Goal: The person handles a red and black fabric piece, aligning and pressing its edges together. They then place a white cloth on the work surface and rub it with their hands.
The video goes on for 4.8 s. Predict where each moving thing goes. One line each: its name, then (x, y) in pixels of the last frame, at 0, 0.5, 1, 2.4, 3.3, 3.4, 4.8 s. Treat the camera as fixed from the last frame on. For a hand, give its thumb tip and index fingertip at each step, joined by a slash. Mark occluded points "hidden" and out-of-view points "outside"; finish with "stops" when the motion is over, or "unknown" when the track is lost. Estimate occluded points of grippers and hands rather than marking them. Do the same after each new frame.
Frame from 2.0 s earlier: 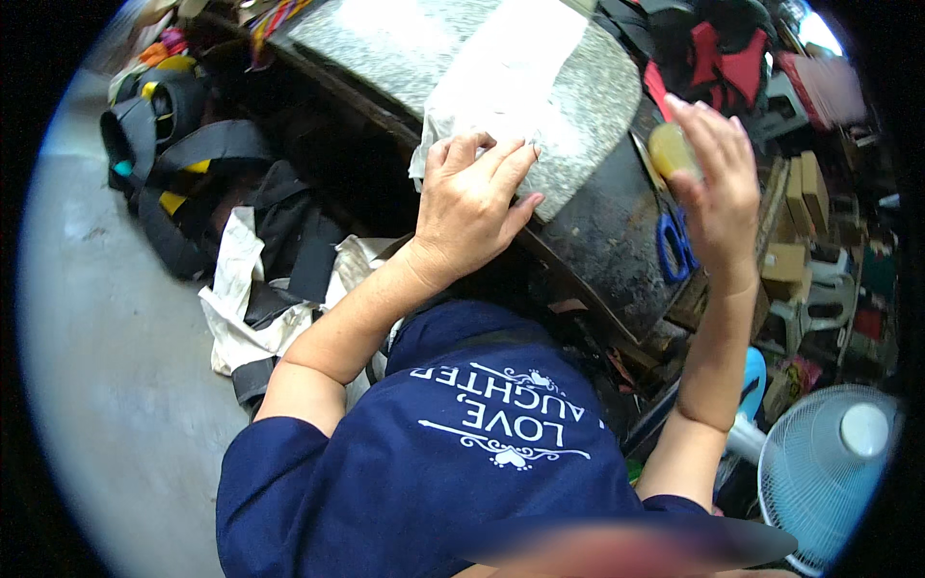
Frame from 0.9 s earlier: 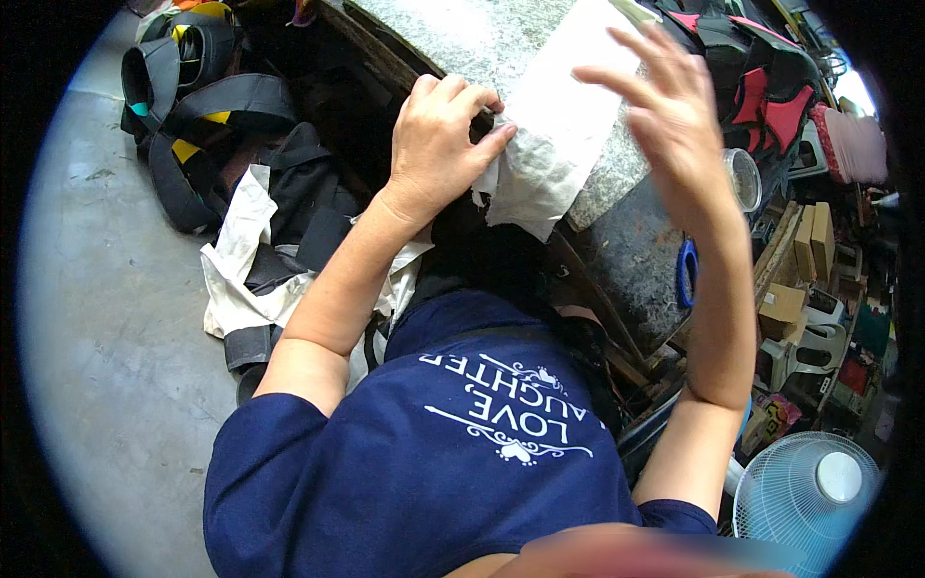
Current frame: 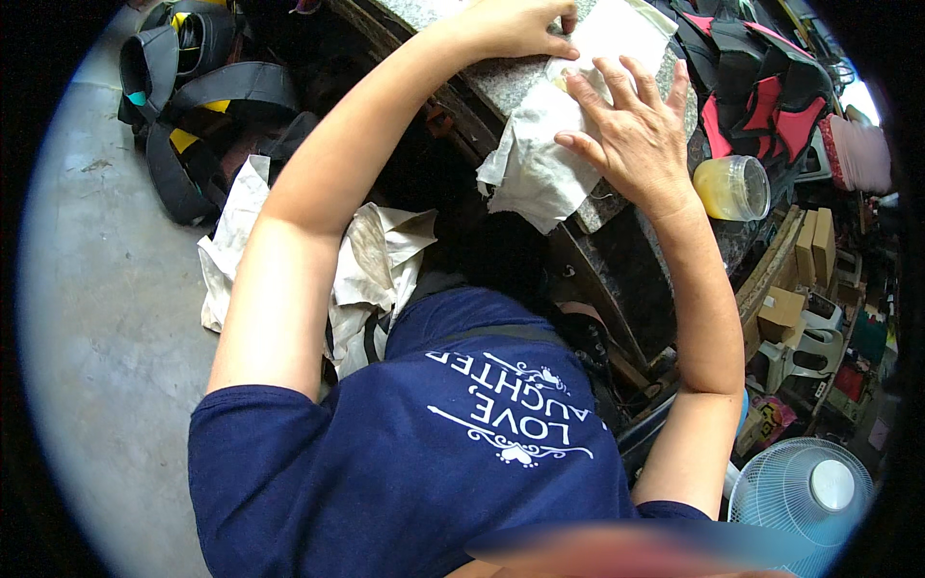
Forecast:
white cloth: (567, 113) (576, 90) (553, 115) (594, 144) (599, 114) (595, 114) (594, 146)
left hand: (569, 44)/(562, 19) (578, 46)/(568, 18) (575, 50)/(565, 25) (561, 115)/(570, 101) (536, 157)/(593, 70) (536, 157)/(592, 70) (558, 119)/(604, 60)
right hand: (555, 135)/(576, 77) (555, 178)/(537, 140) (545, 142)/(542, 81) (627, 187)/(650, 127) (549, 198)/(567, 146) (546, 211)/(563, 158) (592, 250)/(605, 212)

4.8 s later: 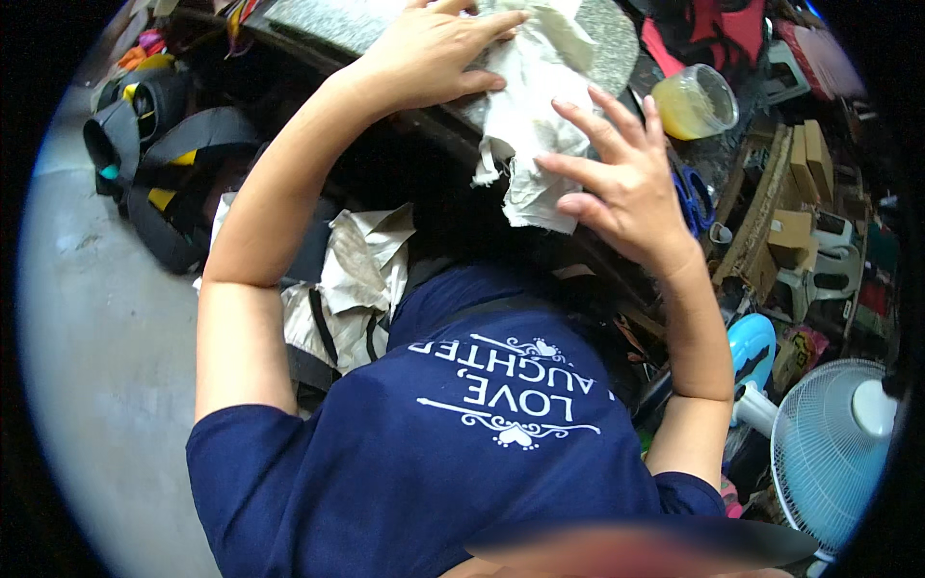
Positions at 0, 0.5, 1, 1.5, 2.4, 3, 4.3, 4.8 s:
white cloth: (535, 98) (543, 95) (523, 93) (532, 67) (547, 59) (502, 66) (487, 32) (487, 32)
left hand: (491, 82)/(519, 12) (469, 98)/(503, 25) (491, 78)/(507, 18) (494, 72)/(504, 13) (501, 53)/outside (442, 95)/(475, 28) outside outside
right hand: (554, 200)/(561, 160) (733, 94)/(724, 80) (496, 185)/(499, 120) (490, 182)/(500, 115) (493, 194)/(501, 113) (562, 141)/(570, 85) (568, 169)/(587, 116) (577, 161)/(599, 111)

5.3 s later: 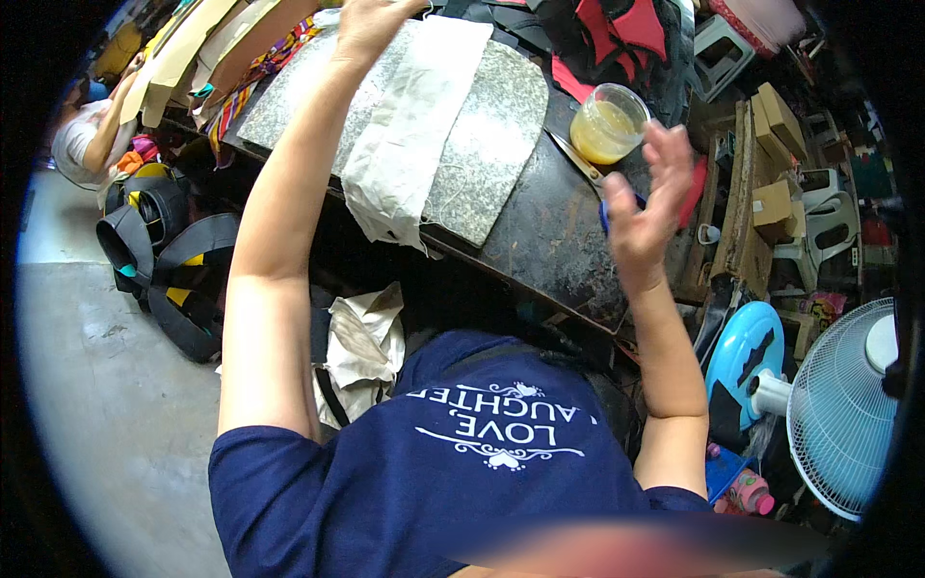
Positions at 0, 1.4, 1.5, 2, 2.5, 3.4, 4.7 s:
clear jar of yellow glue: (608, 126) (608, 126) (608, 126) (608, 145) (614, 140) (388, 22) (406, 18)
blue jar lid with white covering: hidden (623, 107) (620, 108) (618, 110) (623, 111) hidden outside
left hand: outside (613, 145)/(617, 66) (615, 147)/(619, 66) (617, 147)/(620, 64) (624, 145)/(621, 67) outside (423, 11)/outside
right hand: (611, 173)/(665, 125) (609, 134)/(643, 105) (609, 136)/(640, 99) (620, 140)/(628, 98) (674, 134)/(673, 62) (413, 279)/(355, 224) (391, 139)/(392, 97)

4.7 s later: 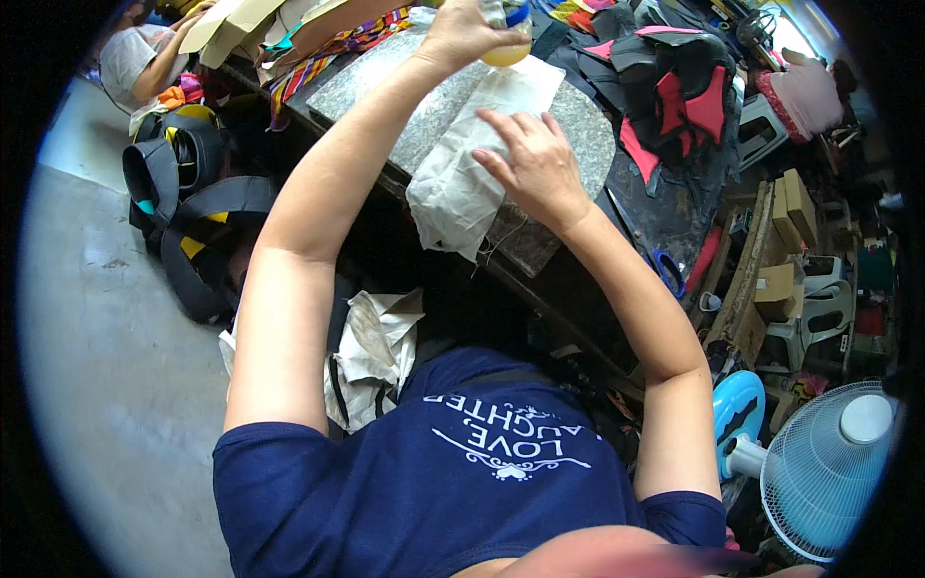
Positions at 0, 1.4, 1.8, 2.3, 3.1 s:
clear jar of yellow glue: (506, 42) (485, 65) stops
blue jar lid with white covering: (504, 13) (495, 36) stops
left hand: (520, 40)/outside (584, 218)/(538, 124) (646, 298)/(639, 223) (652, 295)/(649, 215) (614, 252)/(589, 280)
right hand: (471, 155)/(479, 114) (623, 215)/(577, 133) (693, 235)/(643, 179) (704, 246)/(636, 186) (697, 416)/(667, 368)

